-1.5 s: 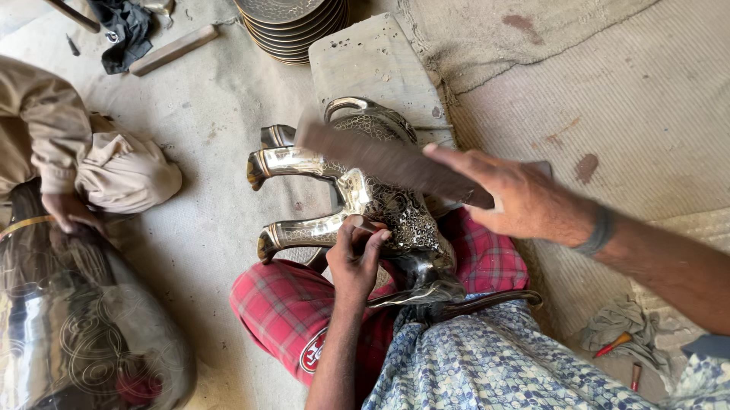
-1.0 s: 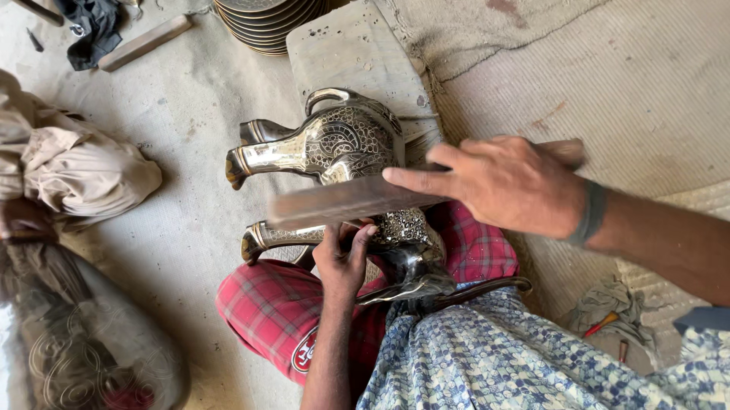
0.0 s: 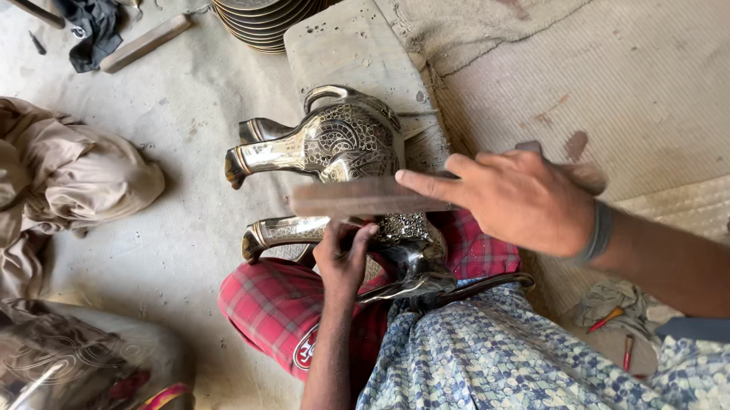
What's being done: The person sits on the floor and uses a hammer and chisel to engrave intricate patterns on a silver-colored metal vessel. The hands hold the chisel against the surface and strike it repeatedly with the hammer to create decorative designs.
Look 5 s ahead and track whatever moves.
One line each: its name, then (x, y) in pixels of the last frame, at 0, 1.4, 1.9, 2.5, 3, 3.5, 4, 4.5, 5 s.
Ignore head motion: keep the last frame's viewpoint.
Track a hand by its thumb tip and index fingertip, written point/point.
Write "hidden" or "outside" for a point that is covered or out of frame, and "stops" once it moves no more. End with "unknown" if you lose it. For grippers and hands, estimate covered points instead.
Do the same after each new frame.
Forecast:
long wooden mallet bar: (439, 191) (472, 175) (447, 172) (428, 185) (437, 200) (456, 138) (446, 198) (459, 198) (453, 209)
small chisel with red band: (358, 222) (370, 218) (369, 216) (370, 218) (374, 218) (378, 218) (377, 223) (377, 220) (237, 277)
left hand: (371, 229)/(353, 214) (383, 228)/(370, 218) (382, 230)/(369, 211) (381, 227)/(371, 218) (382, 227)/(374, 217) (388, 233)/(373, 208) (389, 233)/(376, 225) (386, 234)/(378, 220) (256, 279)/(224, 267)
right hand: (467, 179)/(399, 166) (509, 180)/(459, 154) (486, 171)/(427, 150) (475, 206)/(443, 158) (475, 211)/(454, 182) (475, 208)/(472, 142) (486, 206)/(454, 181) (502, 198)/(459, 174) (471, 244)/(461, 186)

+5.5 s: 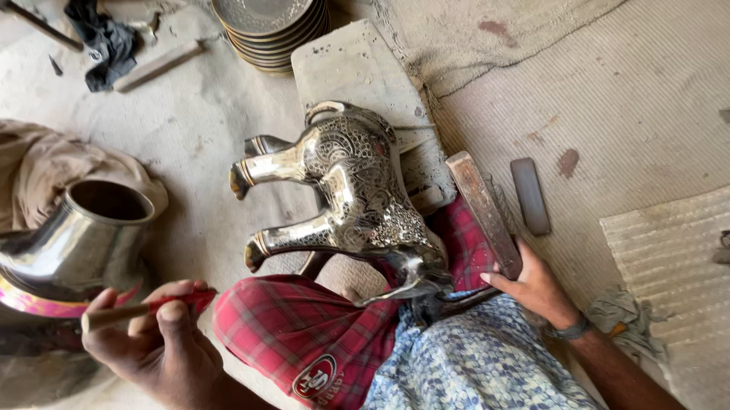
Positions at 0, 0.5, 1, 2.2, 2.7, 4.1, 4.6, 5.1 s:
long wooden mallet bar: (493, 230) (489, 241) (498, 224) (512, 181) (464, 214) (505, 259) (509, 274) (482, 283)
small chisel with red band: (154, 307) (342, 213) (405, 202) (410, 200) (403, 208) (225, 201) (219, 157) (197, 187)
engraved silver metal animal figurine: (363, 194) (363, 194) (363, 194) (363, 194) (363, 194) (353, 195) (377, 175) (383, 185)
left hand: (169, 302)/(118, 303) (356, 223)/(350, 183) (405, 222)/(410, 188) (406, 221)/(414, 185) (403, 222)/(414, 185) (223, 203)/(219, 189) (226, 155)/(220, 145) (206, 189)/(183, 180)
right hand: (484, 276)/(491, 248) (475, 284)/(489, 258) (487, 265)/(495, 231) (486, 232)/(496, 215) (489, 247)/(492, 208) (494, 294)/(508, 276) (488, 308)/(510, 291) (485, 320)/(496, 286)

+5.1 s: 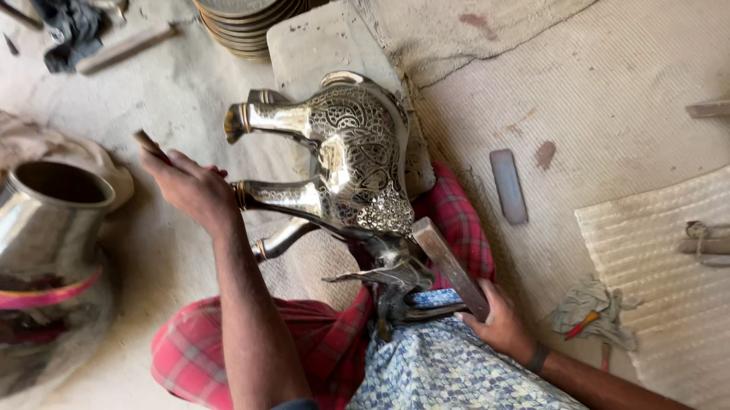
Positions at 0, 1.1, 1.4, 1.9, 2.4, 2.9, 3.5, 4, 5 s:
long wooden mallet bar: (456, 277) (488, 212) (449, 193) (447, 143) (439, 172) (437, 171) (437, 169) (454, 163) (456, 190)
small chisel with red band: (165, 156) (351, 184) (362, 185) (367, 186) (367, 185) (367, 184) (367, 183) (369, 181) (364, 173)
engraved silver metal animal figurine: (363, 173) (360, 158) stops
left hand: (175, 158)/(150, 148) (368, 197)/(350, 171) (373, 198)/(362, 170) (375, 200)/(367, 178) (373, 201)/(368, 181) (376, 200)/(370, 178) (374, 199)/(369, 175) (371, 197)/(371, 173) (367, 185)/(357, 154)
right hand: (457, 313)/(470, 281) (481, 254)/(499, 219) (484, 229)/(479, 175) (477, 191)/(478, 138) (489, 182)/(477, 144) (472, 183)/(471, 145) (476, 183)/(472, 146) (489, 209)/(486, 148) (489, 220)/(487, 173)

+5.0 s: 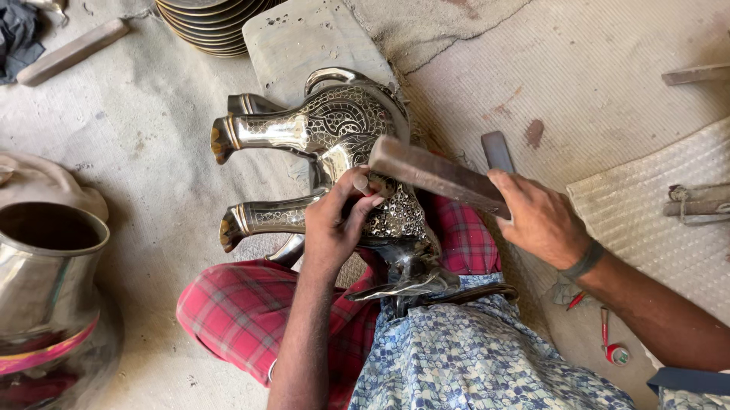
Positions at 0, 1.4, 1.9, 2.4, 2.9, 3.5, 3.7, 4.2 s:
long wooden mallet bar: (462, 186) (466, 169) (438, 146) (457, 121) (458, 165) (476, 202) (473, 175) (455, 148)
left hand: (377, 199)/(362, 170) (380, 203)/(367, 178) (382, 205)/(372, 180) (383, 206)/(373, 185) (380, 209)/(373, 189) (377, 210)/(377, 194) (376, 200)/(370, 182) (378, 204)/(361, 173)
right hand: (498, 211)/(493, 167) (502, 175)/(483, 144) (483, 183)/(475, 137) (487, 182)/(485, 136) (497, 182)/(494, 140) (529, 224)/(514, 178) (516, 219)/(512, 161) (504, 173)/(488, 127)

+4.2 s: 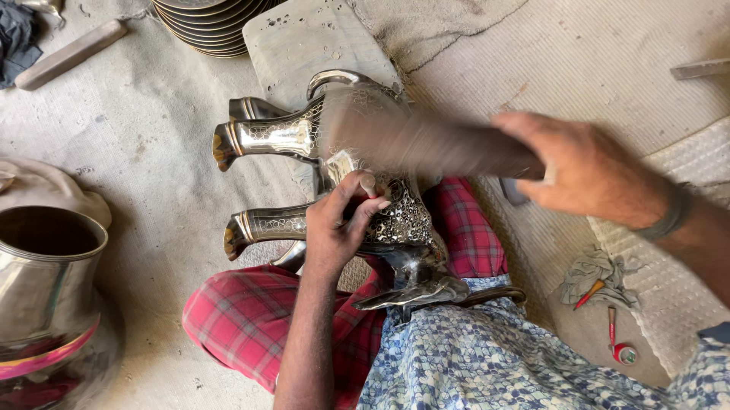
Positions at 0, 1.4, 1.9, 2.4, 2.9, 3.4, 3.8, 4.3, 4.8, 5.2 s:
long wooden mallet bar: (462, 148) (472, 161) (451, 129) (462, 145) (457, 192) (441, 163) (461, 170) (453, 174) (476, 183) (453, 176)
small chisel with red band: (370, 187) (371, 196) (372, 187) (378, 188) (368, 193) (364, 193) (364, 200) (361, 200) (368, 196) (361, 205)
left hand: (384, 204)/(367, 173) (380, 203)/(370, 177) (383, 205)/(372, 169) (383, 208)/(378, 182) (385, 204)/(369, 183) (377, 203)/(367, 185) (379, 206)/(370, 191) stops
right hand: (511, 174)/(497, 127) (510, 171)/(487, 133) (489, 177)/(484, 122) (497, 190)/(487, 134) (489, 229)/(485, 176) (491, 173)/(477, 135) (503, 170)/(479, 134) (499, 183)/(488, 148) (507, 202)/(494, 157) (488, 170)/(478, 140)

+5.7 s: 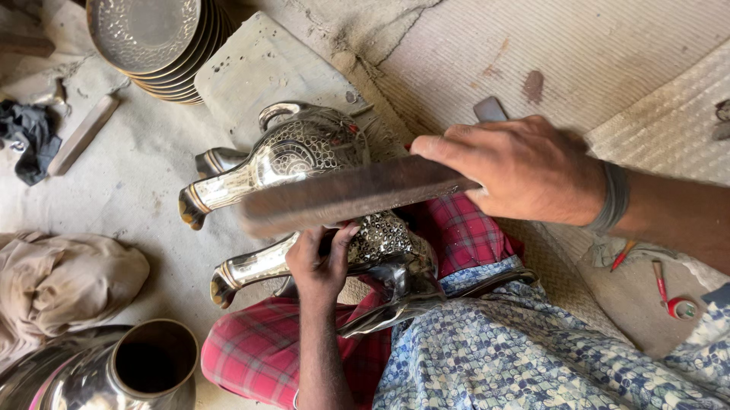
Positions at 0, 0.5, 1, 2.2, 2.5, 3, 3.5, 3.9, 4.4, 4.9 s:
long wooden mallet bar: (405, 182) (403, 173) (426, 185) (450, 187) (444, 182) (477, 202) (478, 206) (565, 132) (462, 176) (494, 134)
small chisel with red band: (335, 225) (336, 219) hidden hidden (295, 246) (304, 217) (326, 222) (343, 226) (334, 230) (334, 226)
left hand: (353, 225)/(336, 212) (354, 224)/(339, 213) (353, 228)/(341, 213) (358, 229)/(347, 211) (310, 241)/(295, 231) (321, 235)/(303, 203) (333, 244)/(329, 202) (341, 244)/(342, 209) (337, 244)/(343, 212) (331, 243)/(338, 212)
right hand: (465, 182)/(422, 142) (469, 191)/(441, 148) (460, 163)/(435, 149) (494, 177)/(473, 160) (484, 203)/(472, 161) (479, 240)/(488, 205) (489, 229)/(494, 187) (479, 199)/(504, 130) (492, 188)/(456, 152) (472, 178)/(468, 128)

